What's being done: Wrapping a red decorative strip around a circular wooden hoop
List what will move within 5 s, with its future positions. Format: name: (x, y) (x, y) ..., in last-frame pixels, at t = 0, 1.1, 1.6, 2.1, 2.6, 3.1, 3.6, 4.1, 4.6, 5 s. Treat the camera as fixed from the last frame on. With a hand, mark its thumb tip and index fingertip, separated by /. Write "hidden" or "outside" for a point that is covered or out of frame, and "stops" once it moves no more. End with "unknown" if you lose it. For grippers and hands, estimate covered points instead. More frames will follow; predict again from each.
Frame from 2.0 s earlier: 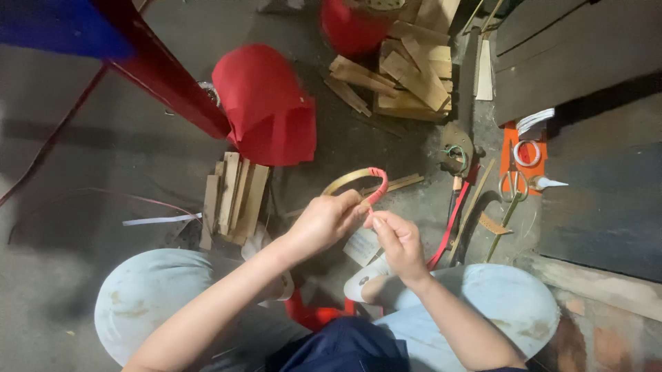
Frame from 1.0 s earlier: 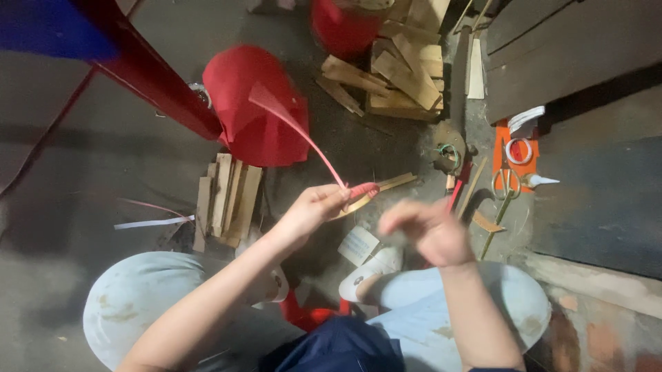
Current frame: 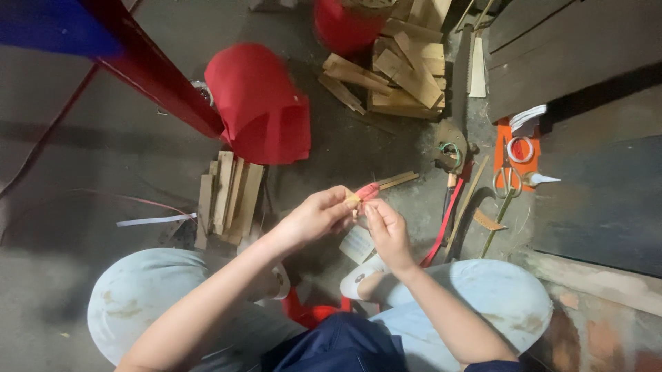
round wooden hoop: (357, 198) (345, 177) (355, 188) (342, 181) (345, 178) (349, 186) (351, 203) (353, 197) (366, 213) (357, 195)
red decorative strip: (366, 196) (373, 203) (379, 190) (366, 193) (353, 195) (375, 199) (370, 217) (335, 173) (366, 190) (362, 191)
left hand: (356, 203)/(357, 214) (354, 214)/(349, 218) (356, 234)/(357, 232) (358, 213)/(353, 206) (344, 187)/(346, 188) (359, 215)/(355, 215) (367, 227)/(360, 230) (350, 185)/(350, 200) (354, 189)/(355, 204) (356, 203)/(355, 210)
right hand: (368, 204)/(357, 212) (377, 203)/(365, 210) (362, 202)/(361, 214) (377, 184)/(384, 168) (360, 211)/(348, 217) (376, 204)/(370, 217) (356, 195)/(365, 208) (367, 211)/(364, 191) (357, 203)/(354, 203) (363, 203)/(357, 196)

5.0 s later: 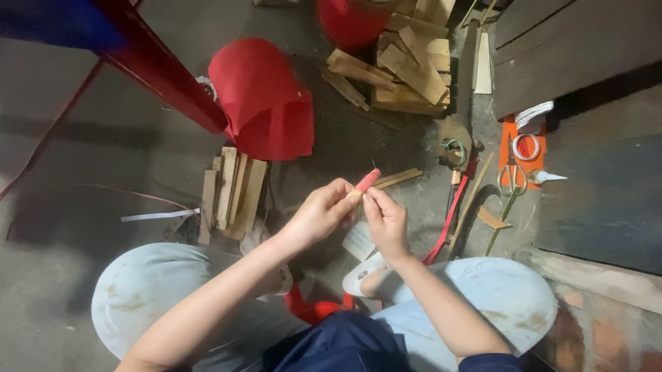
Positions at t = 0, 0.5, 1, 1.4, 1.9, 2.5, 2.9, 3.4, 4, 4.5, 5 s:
round wooden hoop: (360, 191) (355, 177) (354, 181) (344, 171) (348, 173) (361, 199) (362, 201) (356, 187) (358, 186) (345, 174) (352, 187)
red decorative strip: (365, 187) (374, 188) (374, 190) (368, 185) (375, 193) (379, 211) (380, 215) (368, 181) (364, 173) (365, 192) (377, 198)
left hand: (359, 200)/(359, 207) (365, 205)/(361, 214) (367, 200)/(367, 218) (357, 198)/(355, 201) (355, 208)/(350, 211) (368, 232)/(364, 234) (377, 231)/(372, 220) (354, 190)/(357, 192) (354, 180)/(358, 177) (363, 183)/(366, 175) (365, 205)/(359, 205)
right hand: (366, 200)/(360, 193) (368, 196)/(364, 200) (368, 198)/(364, 201) (370, 196)/(362, 195) (377, 205)/(366, 210) (364, 205)/(368, 217) (370, 201)/(368, 211) (393, 182)/(391, 173) (345, 215)/(344, 211) (374, 205)/(363, 212) (385, 198)/(372, 207)

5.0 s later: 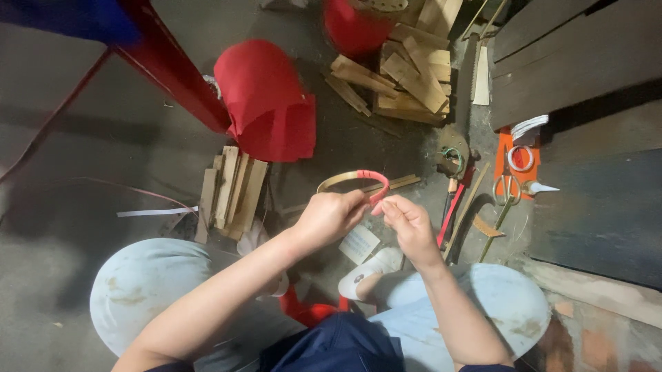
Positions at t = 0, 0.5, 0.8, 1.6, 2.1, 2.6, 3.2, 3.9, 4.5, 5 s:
round wooden hoop: (353, 190) (354, 195) (355, 184) (378, 221) (368, 214) (368, 200) (364, 202) (367, 200) (377, 196) (379, 215)
red decorative strip: (378, 202) (376, 207) (353, 176) (378, 200) (372, 193) (374, 196) (369, 191) (367, 207) (379, 192) (383, 200)
left hand: (365, 209)/(360, 209) (366, 220)/(360, 221) (369, 182)/(368, 192) (366, 197)/(366, 213) (361, 195)/(365, 194) (368, 200)/(372, 200) (365, 194)/(369, 195) (363, 189)/(366, 189) (373, 198)/(376, 193) (372, 206)/(376, 199)
right hand: (385, 202)/(372, 211) (378, 204)/(367, 218) (388, 210)/(360, 225) (360, 199)/(358, 209) (370, 203)/(366, 208) (371, 211)/(365, 212) (367, 207)/(362, 208) (379, 222)/(364, 214) (398, 205)/(382, 209) (389, 208)/(380, 215)

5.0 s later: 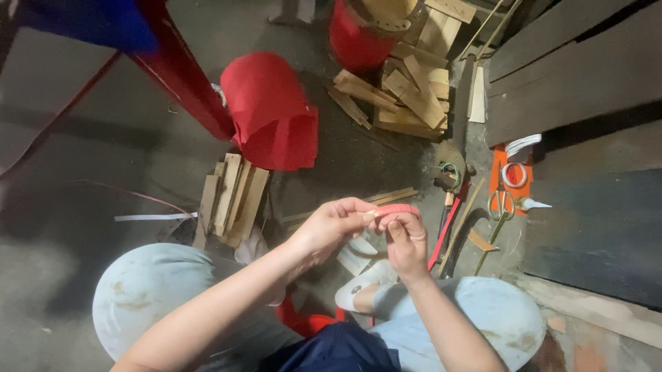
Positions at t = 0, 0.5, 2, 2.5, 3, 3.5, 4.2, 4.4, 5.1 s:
round wooden hoop: (383, 226) (373, 197) (360, 187) (363, 190) (359, 190) stops
red decorative strip: (386, 211) (377, 201) (377, 198) (375, 195) (376, 198) (374, 196) stops
left hand: (376, 217)/(379, 211) (369, 208)/(371, 203) (371, 212)/(373, 207) (369, 207)/(370, 199) stops
right hand: (392, 219)/(383, 225) (385, 221)/(382, 220) (376, 211)/(378, 213) (373, 209)/(374, 210) (373, 208)/(374, 209) (373, 210)/(373, 210) (371, 209)/(371, 211) (373, 207)/(373, 208) (371, 207)/(372, 204)

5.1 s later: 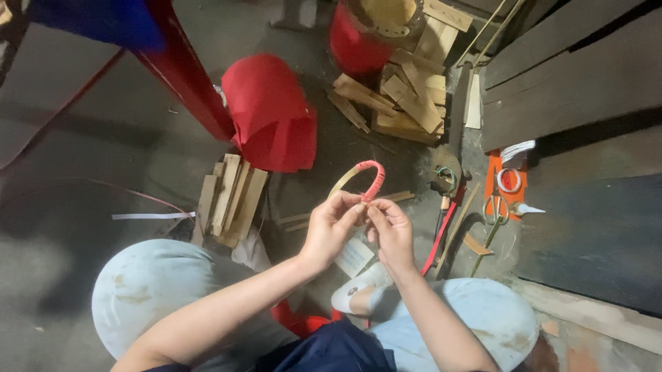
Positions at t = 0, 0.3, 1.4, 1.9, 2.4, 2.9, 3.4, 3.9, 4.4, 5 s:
round wooden hoop: (356, 189) (357, 191) (365, 216) (367, 219) (370, 227) (370, 227) (365, 213) (365, 212) (365, 224) (383, 221)
red decorative strip: (369, 195) (367, 197) (379, 211) (381, 215) (384, 224) (379, 215) (382, 217) (382, 218) (384, 229) (383, 207)
left hand: (363, 207)/(366, 200) (362, 206)/(365, 200) (372, 224)/(373, 218) (373, 230)/(376, 226) (375, 229)/(376, 241) (372, 221)/(376, 231) (377, 237)/(379, 234) (378, 236)/(379, 235) (383, 233)/(384, 252) (372, 209)/(377, 221)
right hand: (369, 207)/(369, 205) (367, 209)/(367, 210) (377, 203)/(376, 213) (380, 204)/(381, 218) (380, 210)/(383, 222) (379, 225)/(377, 216) (376, 219)/(379, 225) (378, 217)/(384, 227) (378, 219)/(382, 231) (372, 213)/(373, 187)

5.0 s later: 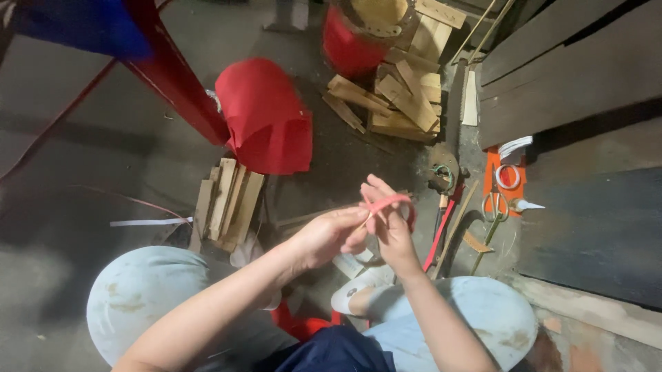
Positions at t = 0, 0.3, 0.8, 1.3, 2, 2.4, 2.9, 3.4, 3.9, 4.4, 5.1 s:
round wooden hoop: (379, 222) (385, 232) (383, 232) (386, 233) (396, 233) (397, 229) (375, 208) (370, 206) (363, 212) (365, 220) (362, 219)
red decorative strip: (379, 208) (383, 210) (379, 207) (376, 202) (382, 208) (382, 206) (379, 204) (377, 206) (375, 213) (379, 223) (379, 224)
left hand: (367, 210)/(372, 222) (367, 215)/(374, 223) (367, 212)/(365, 194) (364, 209)/(372, 202) (370, 217)/(379, 206) (380, 227)/(384, 208) (369, 215)/(374, 201) (368, 221)/(368, 234) (370, 226)/(374, 230) (372, 233)/(380, 233) (374, 240)/(366, 243)
right hand: (367, 215)/(368, 188) (376, 207)/(370, 214) (374, 215)/(371, 217) (374, 216)/(371, 210) (375, 222)/(377, 216) (383, 212)/(377, 214) (380, 207)/(372, 199) (372, 217)/(363, 211) (385, 209)/(378, 212) (378, 216)/(379, 224) (376, 216)/(380, 230)

